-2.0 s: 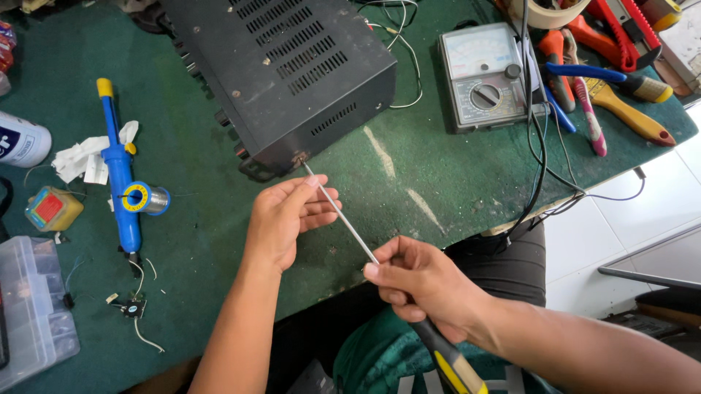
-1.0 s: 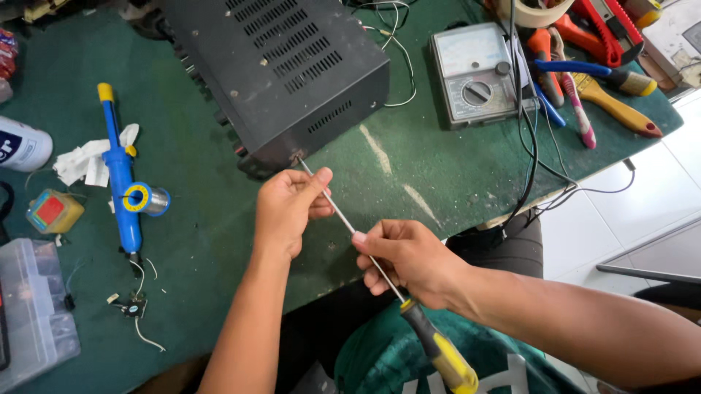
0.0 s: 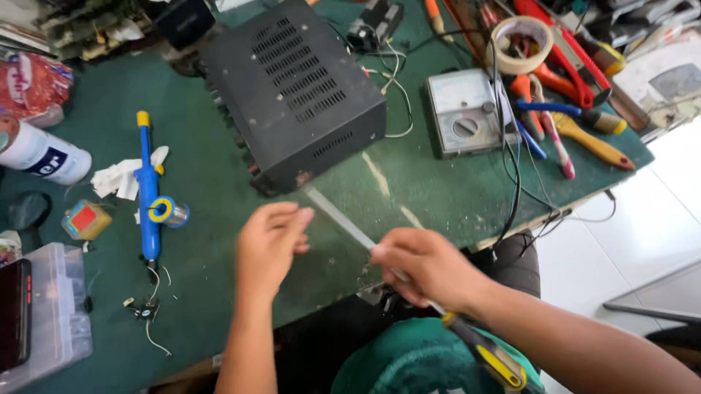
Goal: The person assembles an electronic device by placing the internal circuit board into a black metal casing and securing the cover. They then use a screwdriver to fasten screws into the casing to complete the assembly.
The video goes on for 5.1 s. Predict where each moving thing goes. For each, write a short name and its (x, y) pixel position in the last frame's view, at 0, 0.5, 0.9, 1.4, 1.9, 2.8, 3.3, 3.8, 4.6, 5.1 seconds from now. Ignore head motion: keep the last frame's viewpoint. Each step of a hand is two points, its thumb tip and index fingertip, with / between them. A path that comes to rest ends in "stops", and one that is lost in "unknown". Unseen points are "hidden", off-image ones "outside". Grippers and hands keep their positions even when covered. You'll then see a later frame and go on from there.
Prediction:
long screwdriver with black and yellow handle: (416, 285) (446, 153) (412, 156) (401, 91) (360, 51) (486, 98) (426, 260) (478, 265) (477, 236) (464, 221)
black metal amplifier case: (294, 92) (294, 92) (294, 92) (260, 118) (259, 120) (284, 111) stops
small metal screw: hidden hidden hidden hidden hidden hidden (295, 204) (360, 185) (388, 124) (376, 112)
left hand: (306, 218)/(292, 216) (211, 246)/(201, 238) (204, 232)/(206, 232) (231, 238)/(233, 224) (279, 233)/(283, 224) (213, 216)/(203, 211) (294, 216)/(289, 199) (355, 193)/(354, 180) (352, 128)/(359, 111) (354, 122)/(359, 111)
right hand: (378, 247)/(383, 269) (424, 131)/(416, 126) (385, 149)/(386, 115) (373, 53)/(360, 54) (325, 30)/(330, 60) (480, 119)/(449, 106) (461, 285)/(431, 254) (504, 284)/(466, 262) (489, 243)/(459, 221) (473, 230)/(446, 206)

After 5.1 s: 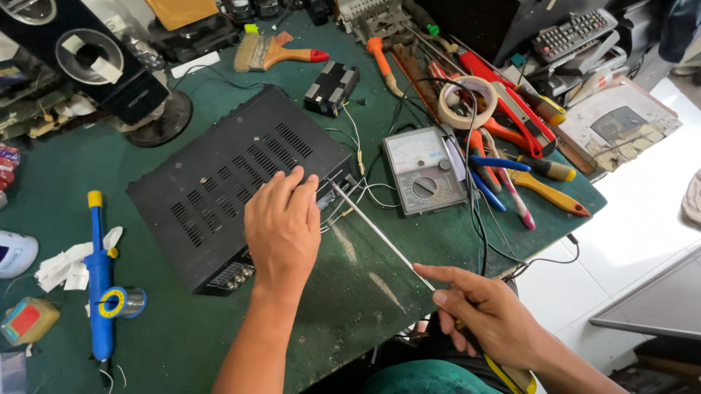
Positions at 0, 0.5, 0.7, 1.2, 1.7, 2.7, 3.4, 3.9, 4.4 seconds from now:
long screwdriver with black and yellow handle: (432, 289) (434, 289) (434, 289) (434, 284) (439, 284) (438, 261) (433, 279) (429, 293) (366, 371)
left hand: (311, 197)/(316, 186) (310, 198)/(316, 186) (310, 198)/(316, 186) (311, 204)/(316, 187) (311, 207)/(316, 185) outside (20, 362)/(36, 355) (34, 357)/(38, 352) (249, 347)/(250, 333)
right hand: (441, 299)/(413, 273) (429, 302)/(436, 306) (433, 286)/(422, 304) (424, 280)/(425, 287) (425, 270)/(421, 286) (448, 280)/(444, 286) unknown

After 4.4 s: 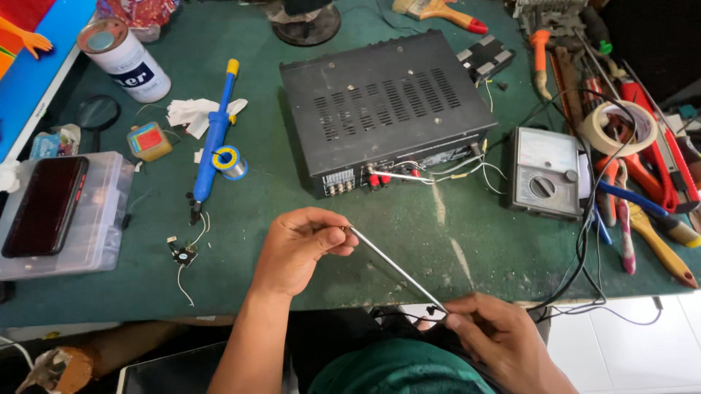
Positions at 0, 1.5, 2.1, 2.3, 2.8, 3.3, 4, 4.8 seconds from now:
long screwdriver with black and yellow handle: (441, 308) (411, 296) (412, 296) (411, 295) (414, 301) (397, 296) (421, 315) (482, 317)
small metal screw: (348, 227) (354, 171) (355, 171) (355, 171) (358, 169) (354, 166) (351, 166) (388, 182)
left hand: (344, 240)/(346, 230) (359, 192)/(360, 180) (366, 198)/(370, 204) (366, 204)/(383, 190) (368, 203)/(384, 193) (365, 198)/(375, 198) (370, 198)/(375, 202) (368, 202)/(358, 162)
right hand: (447, 323)/(432, 326) (414, 299)/(402, 292) (407, 288)/(404, 301) (410, 284)/(398, 298) (407, 277)/(394, 293) (387, 272)/(395, 300) outside/(442, 341) outside/(527, 358)

